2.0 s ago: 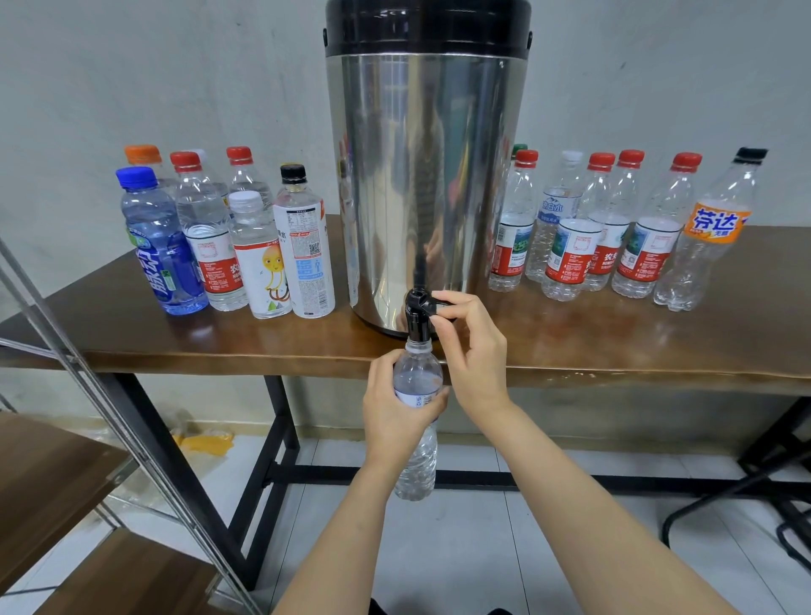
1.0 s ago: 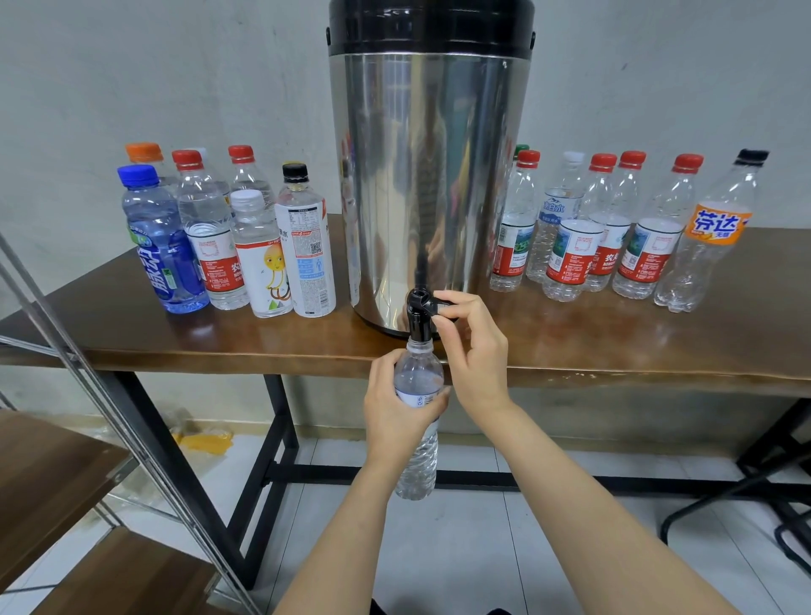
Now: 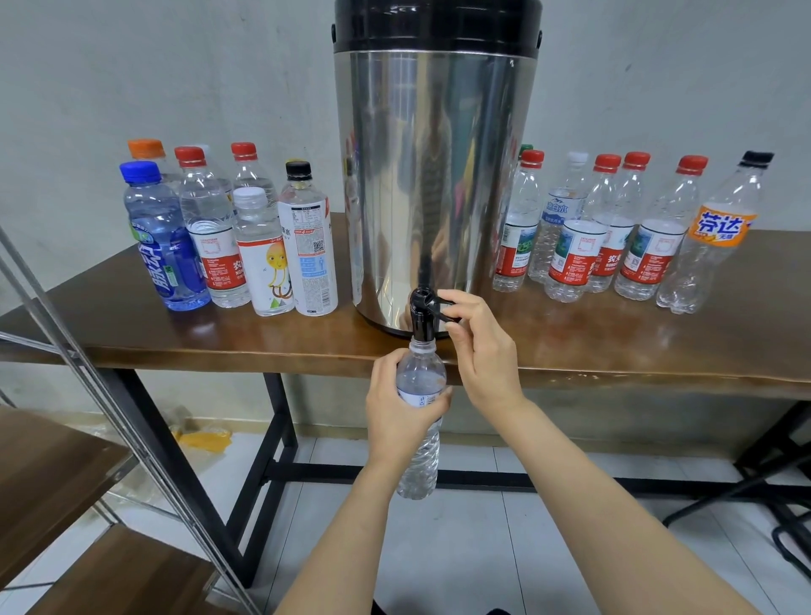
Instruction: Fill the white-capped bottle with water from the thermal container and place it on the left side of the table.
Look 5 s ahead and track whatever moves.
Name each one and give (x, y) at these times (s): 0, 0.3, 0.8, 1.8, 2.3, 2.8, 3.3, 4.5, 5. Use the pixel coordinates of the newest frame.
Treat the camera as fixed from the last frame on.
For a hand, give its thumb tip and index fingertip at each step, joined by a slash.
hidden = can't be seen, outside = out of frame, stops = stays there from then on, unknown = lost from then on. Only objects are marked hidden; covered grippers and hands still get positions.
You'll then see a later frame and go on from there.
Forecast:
white-capped clear bottle with blue label: (421, 418) (420, 417) (419, 418) (419, 419) (420, 419) (420, 419) (421, 419) (394, 434) (382, 444)
white bottle cap: hidden hidden hidden hidden hidden hidden hidden (421, 347) (400, 361)
black tap lever: (440, 308) (440, 308) (441, 308) (441, 309) (441, 309) (440, 308) (421, 272) stops
left hand: (451, 390)/(418, 351) (451, 390)/(417, 351) (450, 390)/(418, 351) (450, 390)/(418, 350) (450, 391)/(418, 351) (452, 391)/(420, 351) (450, 391)/(419, 351) (435, 427)/(402, 371) (422, 436)/(391, 379)
right hand: (453, 315)/(450, 306) (454, 314)/(450, 302) (455, 316)/(446, 300) (455, 316)/(445, 300) (454, 316)/(443, 301) (456, 317)/(440, 305) (412, 268)/(405, 265) (420, 370)/(399, 340) (390, 382)/(392, 350)

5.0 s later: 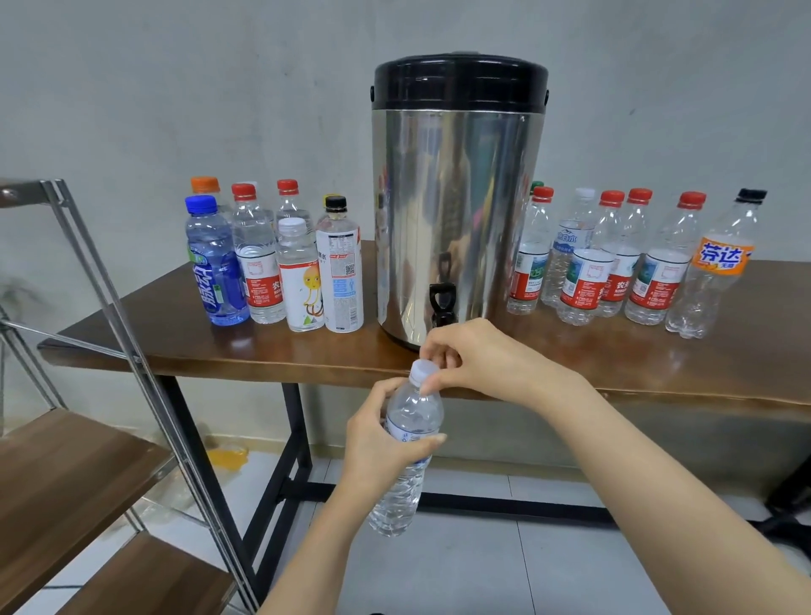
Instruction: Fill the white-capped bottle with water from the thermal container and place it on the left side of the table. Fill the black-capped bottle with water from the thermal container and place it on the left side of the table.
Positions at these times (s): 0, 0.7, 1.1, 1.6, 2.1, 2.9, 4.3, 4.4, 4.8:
white-capped clear bottle with blue label: (405, 448) (342, 412) (246, 282) (229, 271) (223, 264) (223, 259) hidden hidden hidden
white bottle cap: (423, 372) (343, 333) (233, 202) (218, 214) (213, 205) (214, 200) hidden hidden hidden
tall white-label bottle with black cap: (340, 266) (340, 266) (340, 266) (340, 266) (338, 256) (327, 248) (330, 254) stops
blue bottle with blue cap: (215, 262) (215, 262) (215, 262) (215, 262) (198, 251) (197, 244) hidden hidden hidden
left hand: (443, 441)/(414, 388) (374, 390)/(336, 348) (269, 246)/(218, 220) (275, 301)/(181, 283) (272, 302)/(196, 272) (272, 293)/(205, 269) (591, 310)/(589, 304) (603, 315)/(596, 307) (639, 334)/(629, 317)
right hand: (415, 389)/(416, 361) (338, 327)/(350, 318) (315, 325)/(322, 304) (289, 329)/(365, 281) (285, 317)/(366, 275) (278, 306)/(353, 268) (643, 312)/(649, 303) (656, 310)/(673, 300) (668, 310)/(739, 302)

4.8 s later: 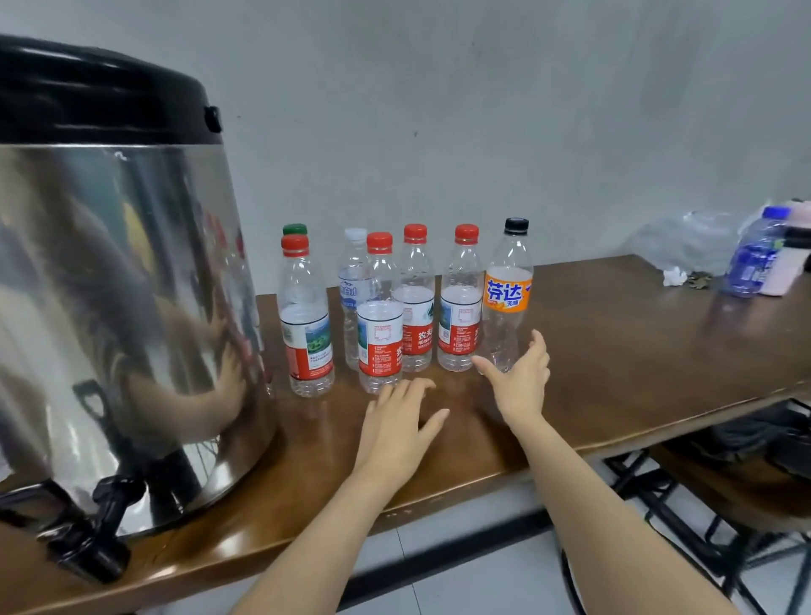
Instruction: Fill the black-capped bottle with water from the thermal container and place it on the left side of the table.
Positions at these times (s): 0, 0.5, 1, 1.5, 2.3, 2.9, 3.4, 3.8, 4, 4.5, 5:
black-capped Fanta bottle with orange label: (507, 298) (499, 319) (291, 475) outside outside outside outside outside outside stops
black bottle cap: (516, 226) (511, 239) (255, 323) outside outside (192, 549) (269, 503) hidden hidden hidden (263, 520)
black tap lever: (32, 505) (32, 505) (32, 505) (32, 505) (32, 505) (32, 505) (32, 505) (32, 505) (32, 505) (39, 509) (56, 556)
left hand: (442, 401)/(432, 377) (436, 402)/(425, 383) (337, 485)/(308, 427) outside/(182, 573) outside outside outside/(110, 604) outside/(132, 573) outside/(120, 587) outside/(112, 597) outside/(116, 579)
right hand: (473, 355)/(534, 332) (461, 385)/(500, 360) (293, 587)/(333, 491) (76, 493)/(230, 510) (165, 602)/(164, 543) (240, 509)/(231, 491) (286, 482)/(286, 451) (273, 484)/(276, 439) (131, 493)/(133, 438) (17, 509)/(25, 497) outside/(60, 577)

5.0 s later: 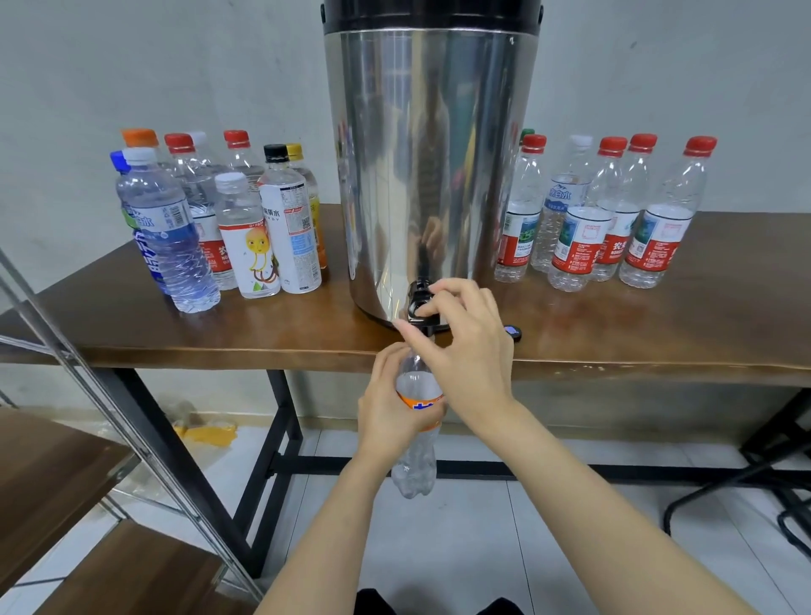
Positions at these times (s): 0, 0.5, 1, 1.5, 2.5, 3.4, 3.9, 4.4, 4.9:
right hand: (400, 316)/(424, 316) (436, 311)/(434, 292) (447, 307)/(437, 305) stops

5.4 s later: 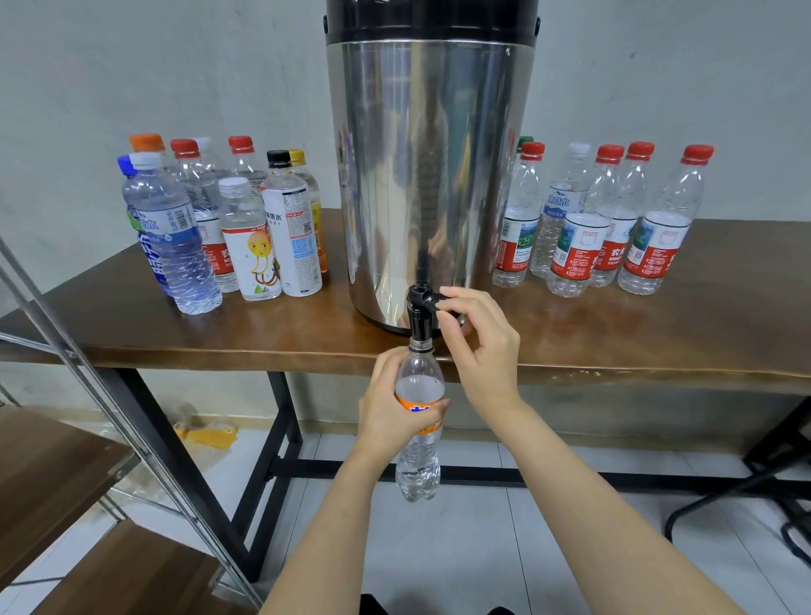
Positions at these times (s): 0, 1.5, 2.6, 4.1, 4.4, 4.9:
black tap lever: (437, 303) (438, 303) (437, 303) (436, 301) (423, 280) (415, 272)
right hand: (446, 309)/(438, 305) (445, 308)/(439, 304) (446, 312)/(438, 305) (452, 296)/(442, 296) (410, 271)/(414, 282) (457, 301)/(458, 296)

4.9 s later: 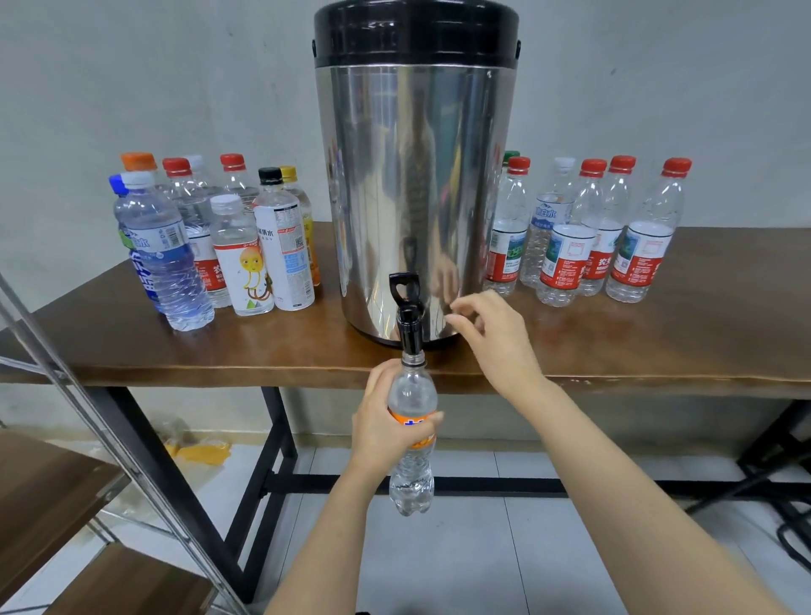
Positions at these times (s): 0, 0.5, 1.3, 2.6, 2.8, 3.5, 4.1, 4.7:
black-capped Fanta bottle with orange label: (412, 432) (398, 452) (324, 452) (255, 417) (198, 350) (112, 257) (103, 249) (103, 249)
black bottle cap: hidden (480, 360) (330, 360) (257, 325) (183, 254) (92, 174) (64, 166) (64, 166)
left hand: (445, 415)/(420, 366) (434, 439)/(404, 383) (370, 442)/(325, 388) (300, 395)/(258, 348) (238, 320)/(175, 279) (144, 225)/(58, 199) (149, 287)/(64, 266) (184, 329)/(163, 316)
right hand: (448, 314)/(449, 308) (471, 365)/(463, 344) (312, 378)/(322, 359) (247, 328)/(249, 305) (260, 305)/(261, 298) (259, 339)/(274, 333) (254, 336)/(271, 337) (275, 348)/(273, 340)

